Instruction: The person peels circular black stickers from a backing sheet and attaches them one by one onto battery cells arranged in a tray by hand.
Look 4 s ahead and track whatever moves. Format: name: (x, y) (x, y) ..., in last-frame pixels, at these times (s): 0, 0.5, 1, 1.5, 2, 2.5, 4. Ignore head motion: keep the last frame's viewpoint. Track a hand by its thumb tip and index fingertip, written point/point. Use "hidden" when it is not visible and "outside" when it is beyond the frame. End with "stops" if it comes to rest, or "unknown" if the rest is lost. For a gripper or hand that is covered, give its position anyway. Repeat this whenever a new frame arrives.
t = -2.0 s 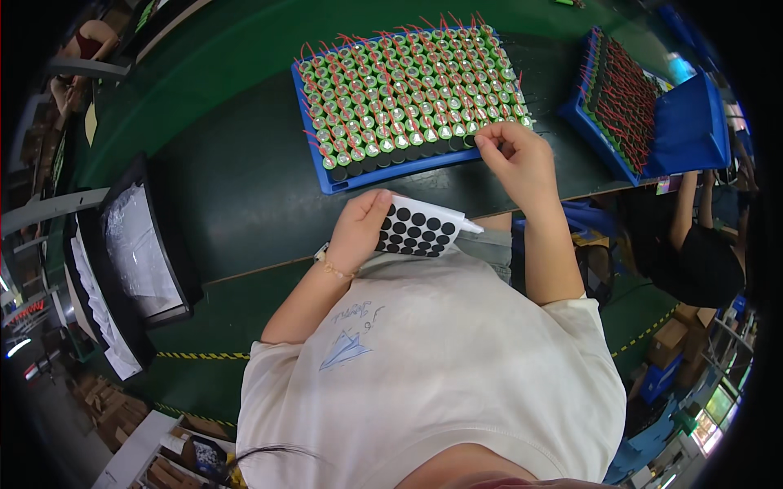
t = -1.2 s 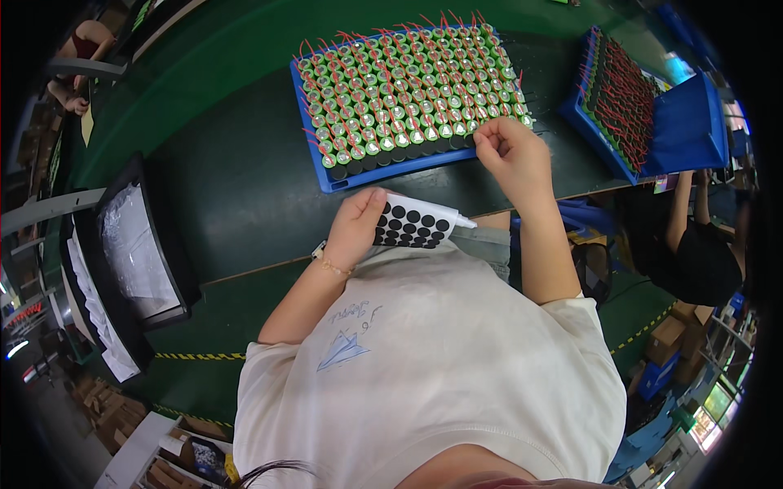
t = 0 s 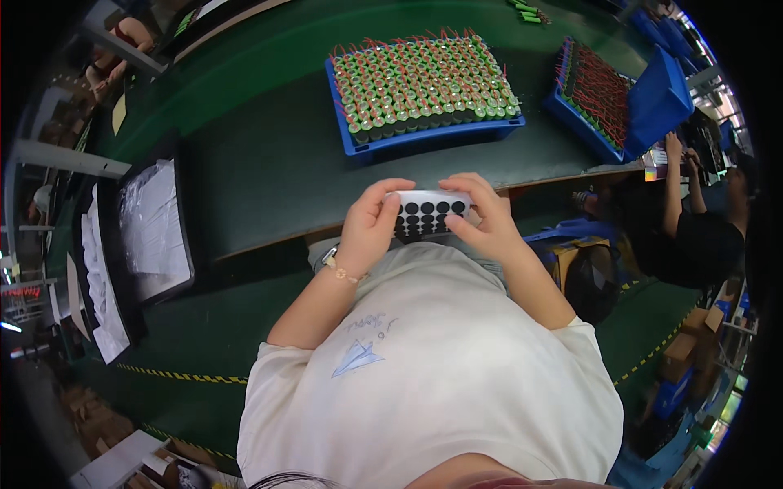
white backing sheet of black round stickers: (427, 214) (396, 245) (377, 253) (348, 245) (389, 207) (404, 217) (423, 158)
left hand: (397, 196)/(405, 180) (387, 237)/(374, 228) (376, 261)/(361, 254) (334, 251)/(323, 239) (105, 360)/(23, 289) unknown
right hand: (447, 218)/(442, 185) (415, 240)/(399, 224) (394, 254)/(381, 234) (371, 245)/(371, 234) (403, 210)/(406, 200) (423, 216)/(413, 197) (402, 184)/(396, 173)

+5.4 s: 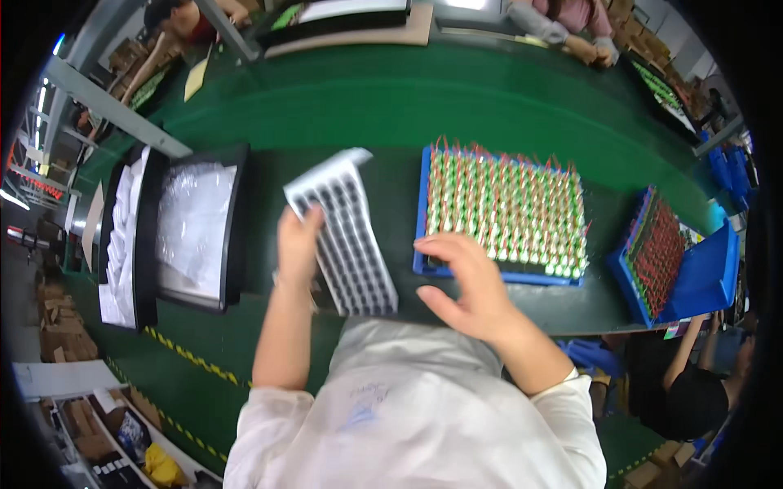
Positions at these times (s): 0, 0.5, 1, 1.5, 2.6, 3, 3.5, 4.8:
white backing sheet of black round stickers: (345, 238) (328, 196) stops
left hand: (319, 214)/(320, 202) (275, 235)/(252, 132) unknown
right hand: (425, 294)/(420, 256) (524, 358)/(439, 415) unknown

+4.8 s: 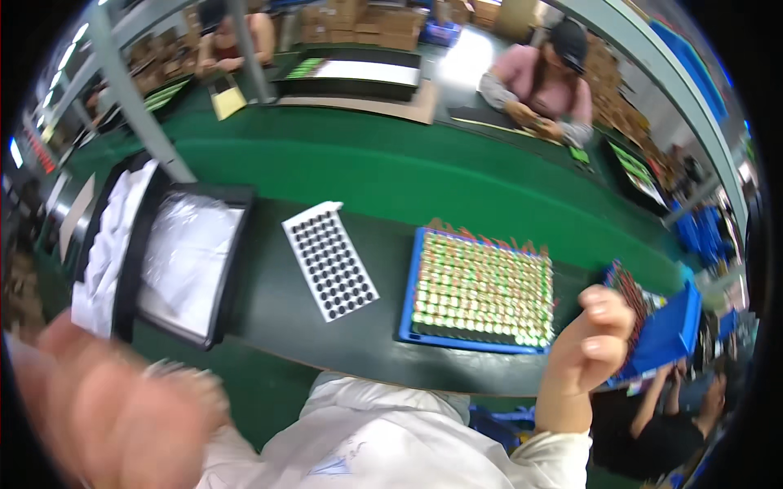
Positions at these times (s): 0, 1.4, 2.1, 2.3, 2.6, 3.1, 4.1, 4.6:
white backing sheet of black round stickers: (330, 263) (330, 263) (330, 263) (330, 263) (330, 263) (331, 265) (422, 375) (458, 362)
left hand: (133, 403)/(168, 327) (372, 399)/(373, 401) (340, 387)/(339, 392) (343, 386)/(341, 387) (329, 385)/(326, 384) (305, 236)/(303, 217) (389, 351)/(404, 333) (388, 360)/(395, 338)
right hand: (568, 352)/(580, 343) (419, 413)/(416, 404) (437, 409)/(438, 410) (437, 406)/(439, 408) (445, 428)/(447, 430) (449, 421)/(454, 421) (556, 308)/(553, 290) (543, 301)/(541, 280)

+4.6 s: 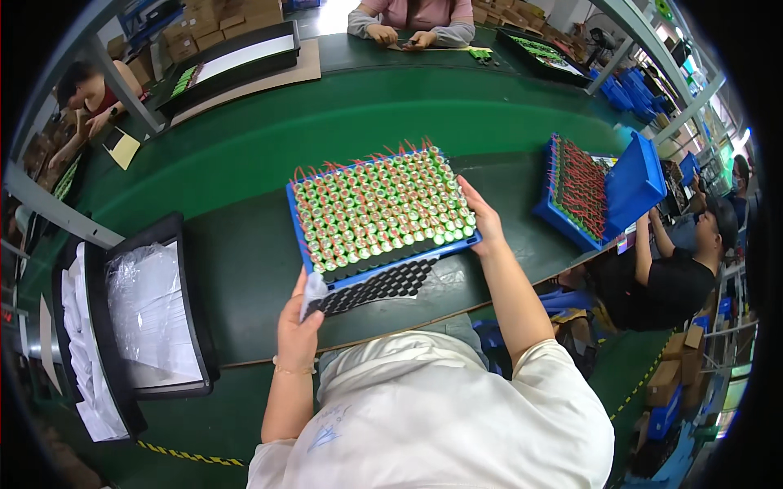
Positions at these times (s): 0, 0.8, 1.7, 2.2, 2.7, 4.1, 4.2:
white backing sheet of black round stickers: (367, 289) (327, 251) (345, 216) (347, 223) (425, 296) (405, 313) (405, 312)
left hand: (321, 315)/(318, 291) (255, 254)/(270, 213) (293, 233)/(302, 222) (309, 251)/(312, 240) (415, 333)/(411, 307) (395, 308)/(389, 307) (395, 309)/(390, 307)
right hand: (465, 197)/(456, 178) (460, 156)/(438, 146) (474, 167)/(447, 161) (481, 169)/(469, 156) (467, 345)/(439, 265) (440, 310)/(442, 301) (443, 296)/(446, 283)

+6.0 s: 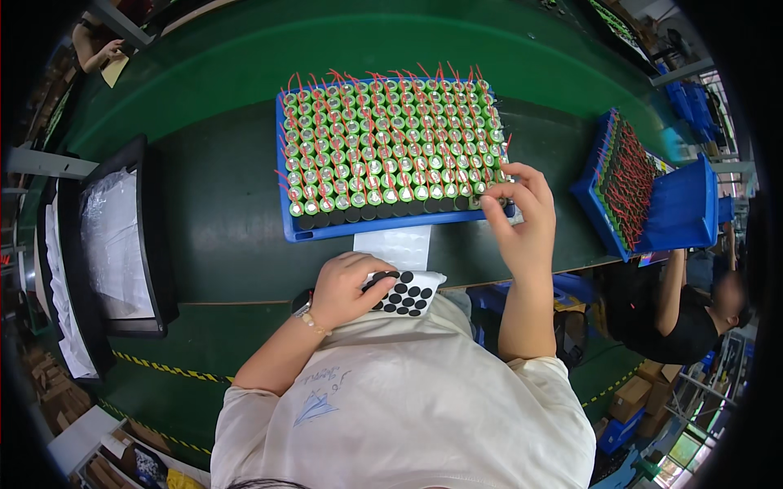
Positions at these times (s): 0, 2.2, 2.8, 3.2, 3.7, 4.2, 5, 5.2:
round black sticker: hidden hidden (387, 267) (441, 254) (492, 200) stops
left hand: (389, 281)/(388, 272) (390, 281)/(389, 272) (378, 271)/(380, 266) (376, 269)/(380, 267) (383, 273)/(386, 269) stops
right hand: (489, 201)/(494, 193) (484, 200)/(490, 196) (397, 276)/(391, 265) (446, 250)/(447, 248) (496, 205)/(512, 163) (500, 205)/(507, 174) (511, 205)/(511, 200) (507, 205)/(506, 200)

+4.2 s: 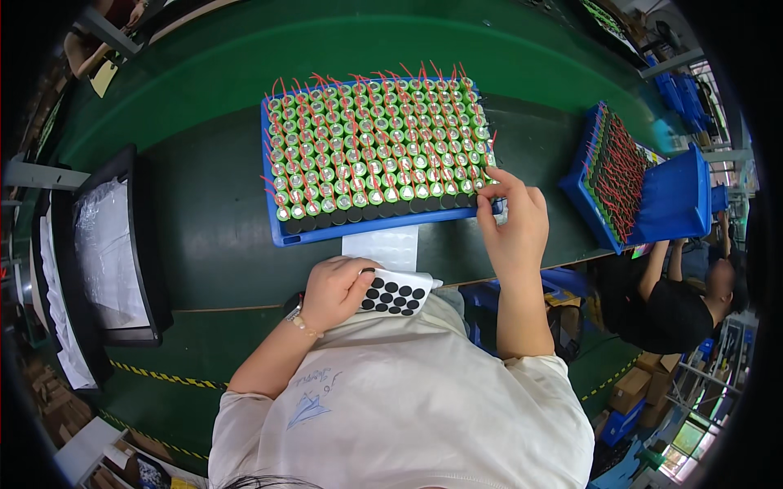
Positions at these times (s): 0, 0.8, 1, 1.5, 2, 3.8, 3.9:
right hand: (487, 201)/(492, 170) (497, 201)/(498, 196) (494, 202)/(493, 196) (494, 199)/(495, 192) (493, 199)/(494, 191) (502, 190)/(503, 191) (501, 188)/(502, 190)

